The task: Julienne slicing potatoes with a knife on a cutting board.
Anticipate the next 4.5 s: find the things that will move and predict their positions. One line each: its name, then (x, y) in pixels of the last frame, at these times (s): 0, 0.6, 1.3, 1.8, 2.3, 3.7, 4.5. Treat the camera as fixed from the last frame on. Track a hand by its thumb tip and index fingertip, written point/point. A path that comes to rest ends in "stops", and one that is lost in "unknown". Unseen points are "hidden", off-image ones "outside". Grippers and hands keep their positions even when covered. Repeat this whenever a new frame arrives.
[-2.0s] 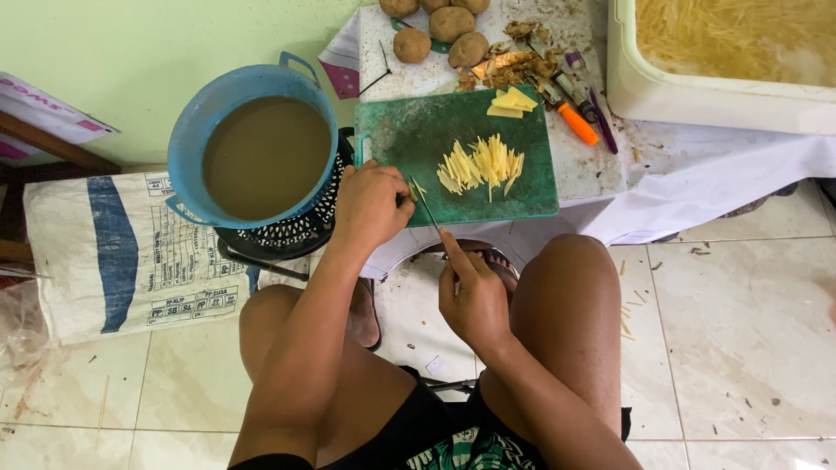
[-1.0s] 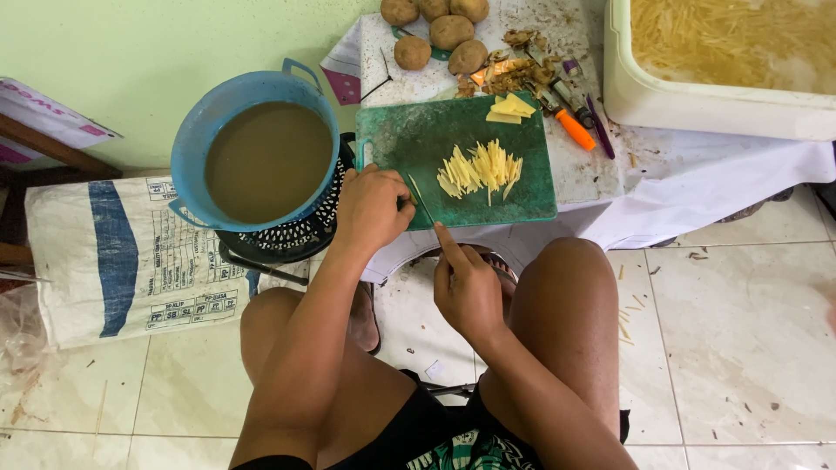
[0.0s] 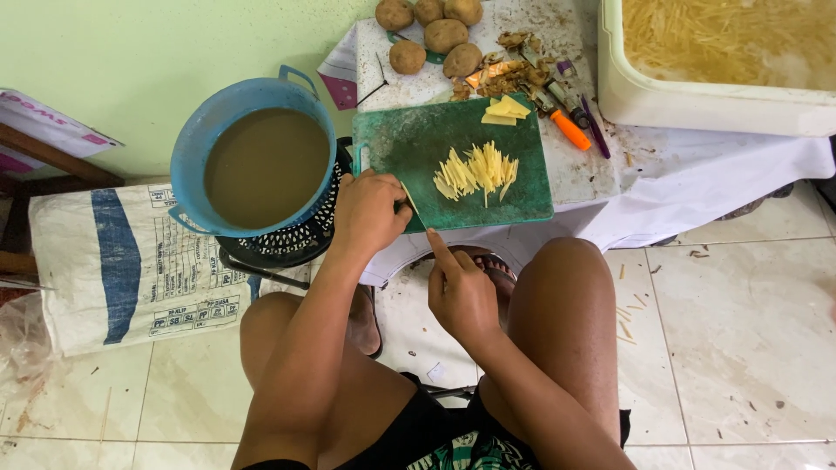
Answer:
right hand: (442, 265)/(428, 230) (453, 276)/(439, 242) (458, 274)/(445, 240) (446, 273)/(432, 238) (442, 271)/(429, 237) (453, 269)/(439, 236) (445, 269)/(431, 238)

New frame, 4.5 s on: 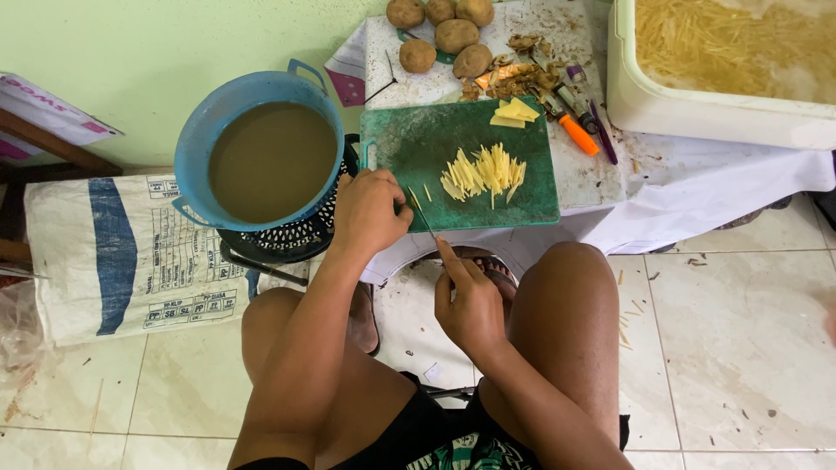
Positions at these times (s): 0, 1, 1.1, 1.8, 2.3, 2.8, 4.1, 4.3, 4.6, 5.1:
black-handled kitchen knife: (430, 230) (441, 228) (441, 228) (461, 227) (476, 224) (477, 220) (495, 213) (523, 212) stops
thin potato piece: (414, 198) (425, 194) (425, 193) (440, 191) hidden hidden hidden hidden hidden hidden
left hand: (402, 209)/(403, 207) (406, 204)/(400, 202) (407, 205)/(401, 202) (419, 198)/(424, 187) (446, 197)/(451, 192) (463, 199)/(464, 197) (448, 122)/(450, 109) (478, 136)/(481, 118) (497, 125)/(498, 112) (489, 111)/(492, 112)
right hand: (450, 271)/(437, 239) (459, 271)/(447, 236) (458, 272)/(447, 237) (480, 268)/(464, 234) (488, 262)/(476, 226) (489, 261)/(477, 226) (507, 258)/(513, 221) (530, 258)/(539, 221) (533, 262)/(544, 225) (535, 259)/(547, 223)

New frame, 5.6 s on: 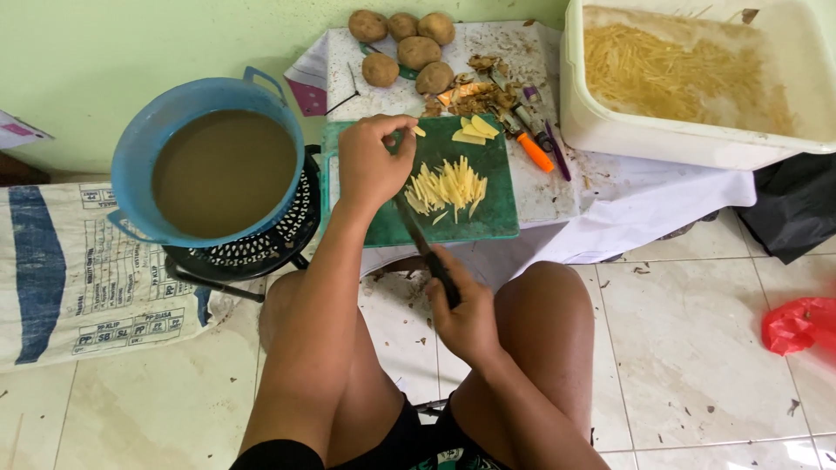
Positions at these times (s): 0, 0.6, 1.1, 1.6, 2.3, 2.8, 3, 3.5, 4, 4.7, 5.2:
black-handled kitchen knife: (418, 239) (430, 219) (453, 218) (469, 221) (436, 237) (433, 237) (431, 234) (426, 230) (425, 232) (426, 230) (422, 224)
pile of julienned potato strips: (447, 188) (454, 188) (469, 185) (487, 184) stops
flat potato slice: (417, 131) (403, 163) (396, 182) (389, 190) (404, 201) (409, 202) (411, 207) stops
left hand: (407, 132)/(418, 123) (394, 162)/(401, 157) (388, 179)/(394, 174) (381, 187)/(387, 183) (395, 204)/(395, 198) (399, 202)/(400, 194) (400, 210)/(402, 204) (405, 212)/(411, 213) stops
right hand: (436, 284)/(433, 244) (442, 265)/(437, 225) (458, 258)/(458, 220) (475, 255)/(478, 218) (446, 273)/(441, 237) (444, 274)/(438, 237) (441, 275)/(435, 238) (438, 273)/(430, 237) (438, 278)/(428, 238) (441, 274)/(428, 237) (440, 269)/(426, 232)

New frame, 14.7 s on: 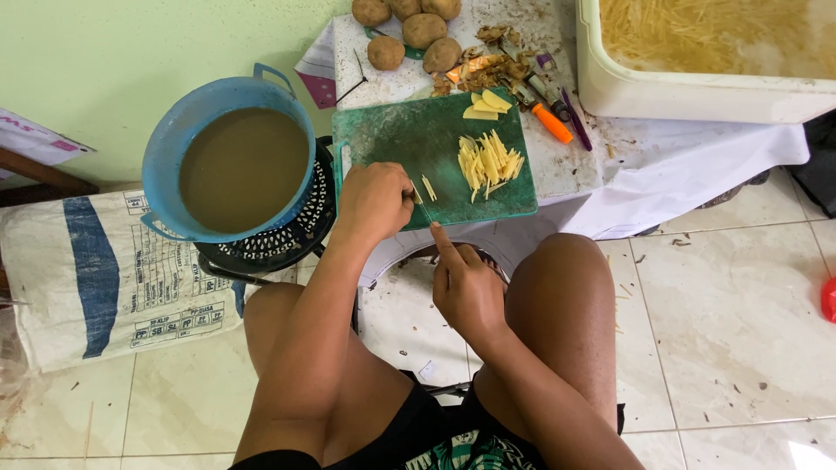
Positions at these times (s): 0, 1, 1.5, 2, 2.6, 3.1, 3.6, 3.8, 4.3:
right hand: (447, 261)/(434, 224) (445, 252)/(431, 217) (448, 256)/(435, 222) (463, 274)/(445, 238) (459, 271)/(444, 236) (462, 270)/(445, 235) (461, 265)/(447, 229) (458, 269)/(441, 231) (456, 267)/(439, 231)

